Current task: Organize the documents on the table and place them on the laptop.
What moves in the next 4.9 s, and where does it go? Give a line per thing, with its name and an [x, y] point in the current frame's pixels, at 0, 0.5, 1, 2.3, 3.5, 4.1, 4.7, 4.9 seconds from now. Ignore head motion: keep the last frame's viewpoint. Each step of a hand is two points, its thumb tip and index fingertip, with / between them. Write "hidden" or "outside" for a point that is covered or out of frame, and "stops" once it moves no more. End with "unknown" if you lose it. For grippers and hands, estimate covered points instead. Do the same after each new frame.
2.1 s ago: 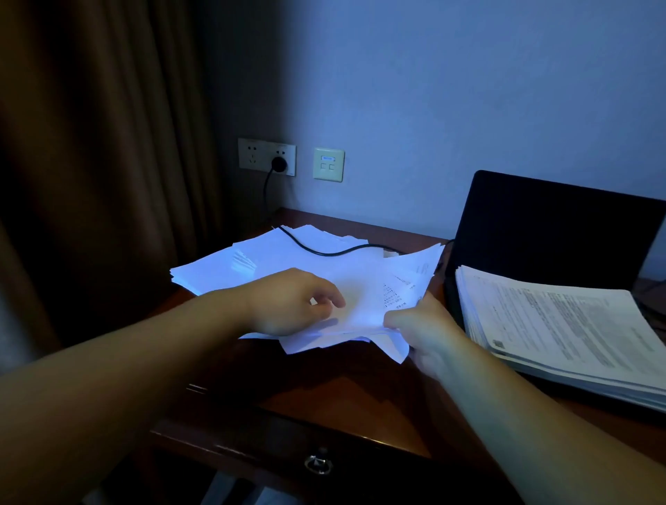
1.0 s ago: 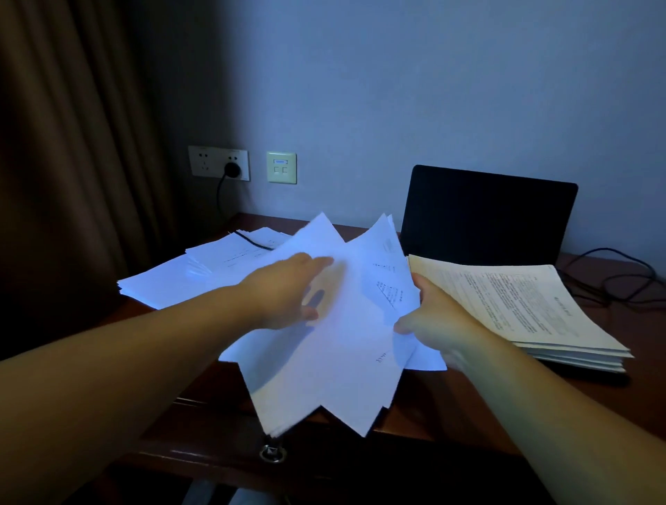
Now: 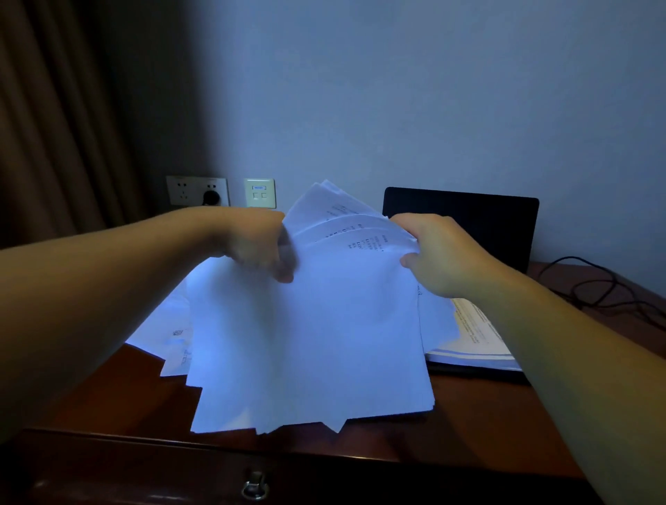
bunch of white papers with blank top sheet: [317, 323] [305, 296] [323, 272] [335, 292] [347, 323] [340, 330] [348, 328] [348, 330]
left hand: [284, 279]/[287, 275] [255, 269]/[260, 257] [271, 274]/[265, 261] [277, 297]/[284, 277] [268, 308]/[268, 289] [281, 304]/[276, 282] [273, 309]/[273, 283] [270, 306]/[269, 281]
right hand: [409, 259]/[393, 254] [398, 239]/[443, 199] [382, 279]/[393, 264] [411, 280]/[408, 257] [437, 314]/[438, 299] [402, 309]/[401, 295] [428, 307]/[431, 305] [423, 307]/[423, 297]

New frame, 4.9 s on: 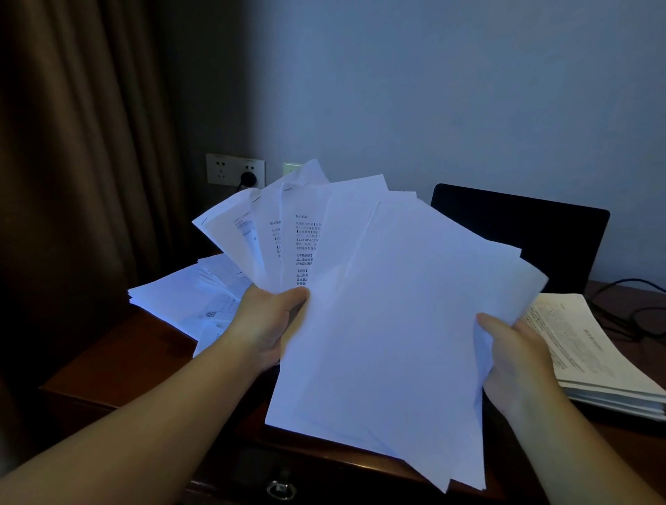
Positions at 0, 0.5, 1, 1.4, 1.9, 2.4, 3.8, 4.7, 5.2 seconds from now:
bunch of white papers with blank top sheet: [390, 333] [389, 341] [382, 354] [393, 342] [386, 352] [384, 351] [390, 343] [404, 267] [393, 268]
left hand: [311, 299]/[311, 272] [312, 297]/[314, 275] [326, 292]/[324, 277] [311, 275]/[314, 270] [313, 289]/[330, 279] [316, 287]/[326, 278] [312, 263]/[330, 262] [335, 257]/[345, 233] [329, 273]/[309, 229]
right hand: [474, 318]/[473, 308] [462, 322]/[465, 310] [447, 332]/[442, 315] [464, 328]/[468, 315] [454, 324]/[456, 312] [450, 325]/[451, 304] [460, 325]/[464, 305] [466, 241]/[477, 215] [442, 275]/[445, 249]

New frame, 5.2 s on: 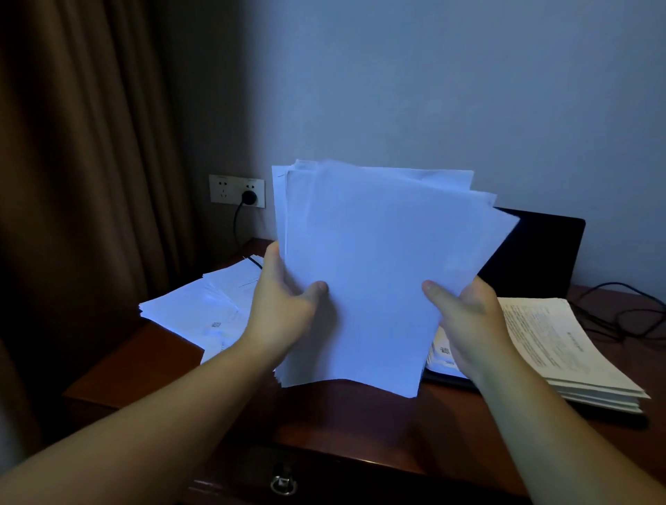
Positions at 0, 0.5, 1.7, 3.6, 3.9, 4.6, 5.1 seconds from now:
bunch of white papers with blank top sheet: [375, 276] [381, 276] [471, 261] [501, 330] [510, 334] stops
left hand: [323, 283]/[304, 244] [322, 298]/[308, 259] [369, 278]/[350, 260] [426, 327]/[424, 327] [387, 313]/[392, 310] [296, 315]/[296, 283] [289, 327]/[293, 302]
right hand: [425, 282]/[427, 259] [424, 297]/[420, 276] [481, 315]/[473, 309] [486, 341]/[471, 366] [429, 328]/[426, 345] [333, 329]/[330, 288] [326, 342]/[312, 298]

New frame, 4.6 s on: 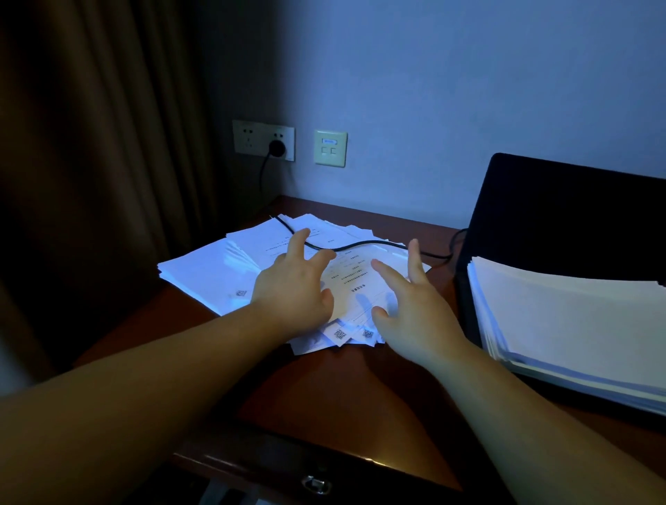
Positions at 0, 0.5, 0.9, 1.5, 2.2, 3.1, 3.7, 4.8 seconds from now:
bunch of papers with printed form on top: [323, 260] [323, 260] [320, 261] [325, 261] [325, 266] [336, 285] [368, 359] [421, 362]
left hand: [329, 288]/[330, 250] [323, 303]/[326, 272] [337, 314]/[337, 284] [335, 318]/[345, 307] [334, 311]/[343, 307] [382, 310]/[379, 314] [359, 269]/[348, 242] [349, 320]/[364, 298]
right hand: [373, 308]/[372, 260] [366, 323]/[349, 270] [341, 323]/[346, 285] [360, 312]/[353, 307] [356, 318]/[348, 307] [410, 316]/[393, 311] [516, 292]/[497, 289] unknown

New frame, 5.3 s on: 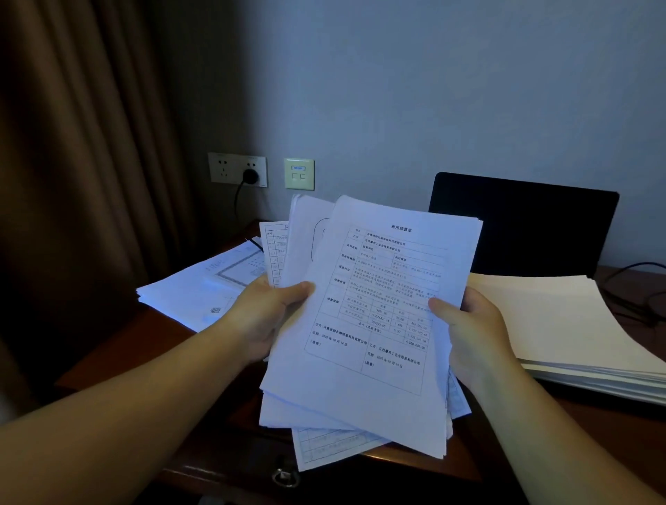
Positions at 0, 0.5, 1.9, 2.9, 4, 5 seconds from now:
bunch of papers with printed form on top: [377, 318] [401, 305] [383, 311] [387, 316] [391, 316] [390, 252]
left hand: [311, 289]/[311, 276] [298, 289]/[301, 270] [304, 277]/[303, 271] [298, 272]/[298, 261] [295, 266]/[295, 254] [317, 261]/[311, 232]
right hand: [428, 303]/[429, 284] [461, 299]/[460, 287] [436, 306]/[435, 293] [451, 308]/[453, 297] [458, 310]/[463, 293] [448, 256]/[456, 232]

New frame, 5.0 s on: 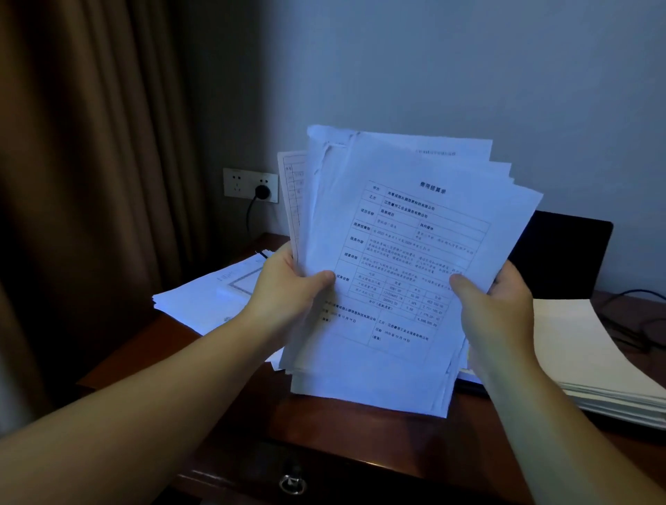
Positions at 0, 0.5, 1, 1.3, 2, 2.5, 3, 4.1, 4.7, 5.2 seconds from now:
bunch of papers with printed form on top: [398, 271] [398, 279] [398, 287] [400, 327] [417, 296] [416, 285] [431, 278] [560, 324] [540, 326] [538, 336]
left hand: [329, 276]/[325, 249] [336, 294]/[335, 258] [339, 302]/[328, 294] [325, 299]/[333, 303] [346, 281]/[333, 270] [351, 322]/[347, 306] [355, 313]/[354, 303] [458, 323]/[466, 318] [448, 333]/[449, 327] [439, 319]/[438, 317]
right hand: [452, 276]/[460, 254] [447, 290]/[449, 264] [436, 302]/[441, 298] [446, 299]/[446, 305] [453, 295]/[452, 271] [434, 318]/[431, 302] [454, 312]/[449, 305] [540, 331]/[541, 337] [524, 336]/[519, 336] [456, 334]/[431, 349]

